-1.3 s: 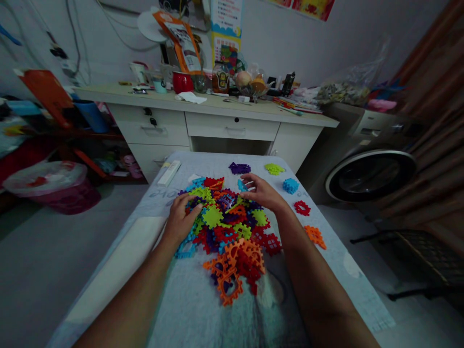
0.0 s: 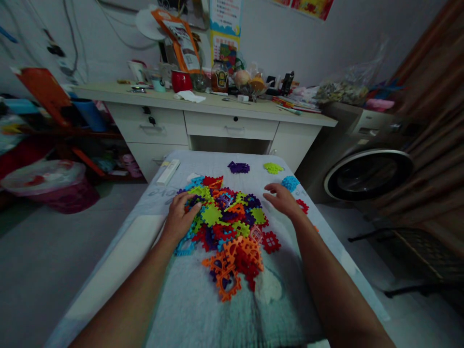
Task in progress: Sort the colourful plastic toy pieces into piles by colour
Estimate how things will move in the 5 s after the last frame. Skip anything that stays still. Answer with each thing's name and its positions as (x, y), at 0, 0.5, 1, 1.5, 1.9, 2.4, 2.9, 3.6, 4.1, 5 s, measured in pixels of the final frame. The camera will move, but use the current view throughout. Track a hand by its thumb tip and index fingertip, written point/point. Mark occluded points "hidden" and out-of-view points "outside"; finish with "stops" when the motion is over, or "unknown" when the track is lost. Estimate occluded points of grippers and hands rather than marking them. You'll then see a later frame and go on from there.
small purple plastic piece: (252, 201) (252, 200) (247, 174) (233, 165) (235, 166) hidden hidden hidden hidden hidden
red triangular plastic piece: hidden hidden (216, 181) (216, 181) (216, 181) (216, 181) (221, 181) (259, 190) (301, 204) (300, 205)
right hand: (266, 193)/(265, 188) (250, 205)/(250, 195) (245, 178)/(248, 176) (236, 169)/(234, 162) (243, 173)/(238, 170) (223, 184)/(218, 177) (229, 186)/(227, 186) (267, 193)/(266, 191) (308, 205)/(307, 206) (247, 208)/(246, 195)

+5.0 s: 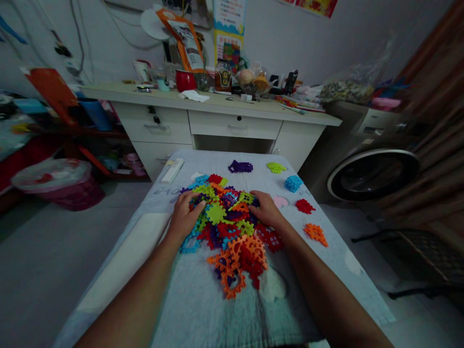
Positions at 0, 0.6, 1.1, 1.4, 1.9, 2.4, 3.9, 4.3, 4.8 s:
lime green plastic gear: (246, 198) (255, 187) (268, 166) (269, 166) (270, 166) (270, 166) hidden hidden hidden
lime green plastic piece: hidden (236, 204) (236, 204) (236, 204) (236, 204) (236, 202) (273, 165) hidden hidden
right hand: (250, 207)/(249, 194) (257, 194)/(257, 189) (270, 170)/(268, 165) (270, 170)/(270, 162) (246, 185)/(245, 184) (242, 201)/(242, 199) (265, 170)/(268, 169) (263, 206)/(261, 201) (267, 217)/(265, 210)

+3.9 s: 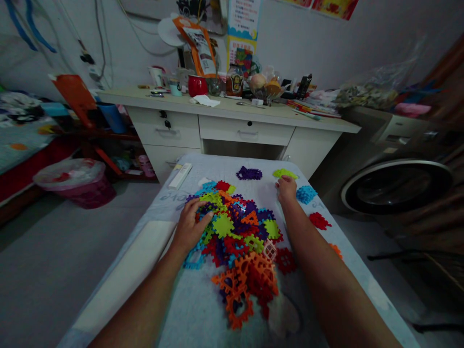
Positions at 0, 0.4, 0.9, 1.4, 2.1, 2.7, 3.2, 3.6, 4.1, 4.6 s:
solid lime green plastic square: (272, 229) (272, 229) (273, 229) (274, 199) (282, 171) (285, 175) stops
heap of multicoloured plastic pieces: (236, 239) (236, 239) (236, 239) (236, 239) (236, 239) (236, 240) (233, 234) (231, 223) stops
left hand: (210, 213)/(207, 205) (211, 213)/(207, 205) (211, 213)/(207, 205) (209, 213)/(206, 204) (212, 216)/(213, 210) (225, 227)/(221, 211) (246, 268)/(242, 228) (234, 239)/(232, 220) (224, 229)/(222, 212) (223, 229)/(221, 212)
right hand: (276, 179)/(279, 177) (273, 219)/(271, 213) (278, 231)/(275, 223) (279, 202)/(285, 200) (283, 173)/(287, 170) (276, 197)/(277, 193) (255, 311)/(255, 239) (240, 254)/(247, 219) (230, 330)/(228, 253) (223, 255)/(228, 220)

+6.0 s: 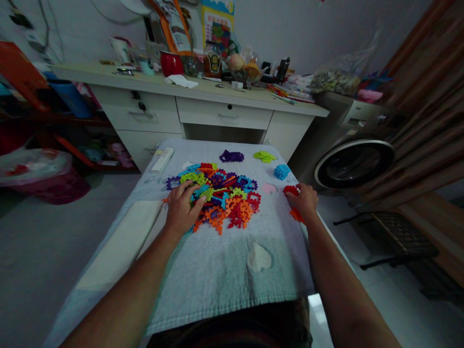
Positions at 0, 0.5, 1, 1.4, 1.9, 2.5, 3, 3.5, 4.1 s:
red plastic piece: (253, 205) (254, 204) (256, 203) (286, 188) (293, 189) (293, 190) (293, 190) hidden hidden
red plastic square frame: (254, 197) (254, 197) (254, 197) (254, 197) (254, 197) (254, 197) (255, 198) (292, 186) (294, 189)
left hand: (204, 197)/(201, 188) (197, 194)/(196, 187) (199, 195)/(197, 187) (199, 195)/(197, 187) (199, 195)/(197, 187) (199, 194)/(197, 187) (193, 191)/(191, 187) stops
right hand: (288, 192)/(297, 187) (262, 207)/(257, 194) (259, 211)/(254, 197) (283, 193)/(289, 185) (294, 194)/(296, 186) (274, 194)/(273, 186) (258, 204)/(258, 194) (289, 190)/(294, 186) (291, 191)/(300, 190)

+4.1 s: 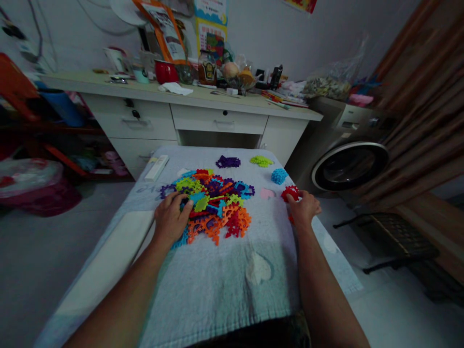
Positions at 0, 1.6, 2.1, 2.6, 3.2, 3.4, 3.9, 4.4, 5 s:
blue open plastic piece: (248, 191) (244, 190) (279, 171) stops
solid purple plastic gear: hidden hidden hidden (236, 189) (235, 188) (235, 187) (237, 180) (238, 175) (221, 158)
right hand: (289, 195)/(298, 194) (248, 188)/(249, 189) (283, 171)/(285, 172) (287, 171)/(287, 171) (242, 191)/(239, 184) (243, 189)/(242, 185) (244, 181)/(245, 179) (245, 179)/(246, 178) (226, 161)/(231, 159)

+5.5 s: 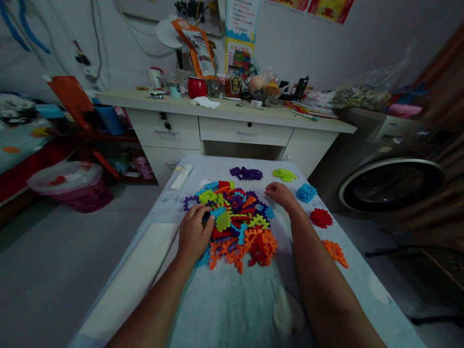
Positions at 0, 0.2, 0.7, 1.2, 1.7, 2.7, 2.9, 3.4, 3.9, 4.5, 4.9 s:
purple plastic frame piece: (260, 207) (260, 207) (260, 205) (261, 202) (263, 193) (256, 174) (256, 174) hidden hidden hidden hidden
solid blue plastic piece: (269, 213) (269, 213) (269, 213) (269, 213) (269, 213) (269, 213) (269, 212) (272, 207) (304, 181) (307, 190) (307, 190)
left hand: (212, 216)/(212, 210) (211, 216)/(212, 210) (211, 216)/(212, 211) (208, 214)/(208, 209) (210, 214)/(209, 208) (201, 217)/(207, 208) (199, 220)/(205, 207) (203, 225)/(210, 205) (213, 218)/(213, 211) stops
right hand: (265, 194)/(266, 192) (270, 209)/(268, 204) (264, 210)/(266, 206) (260, 206)/(260, 203) (268, 193)/(271, 191) (269, 191)/(268, 188) (271, 210)/(269, 208) (276, 207)/(276, 203) (304, 184)/(305, 182) (317, 192)/(319, 187) (291, 184)/(289, 181)

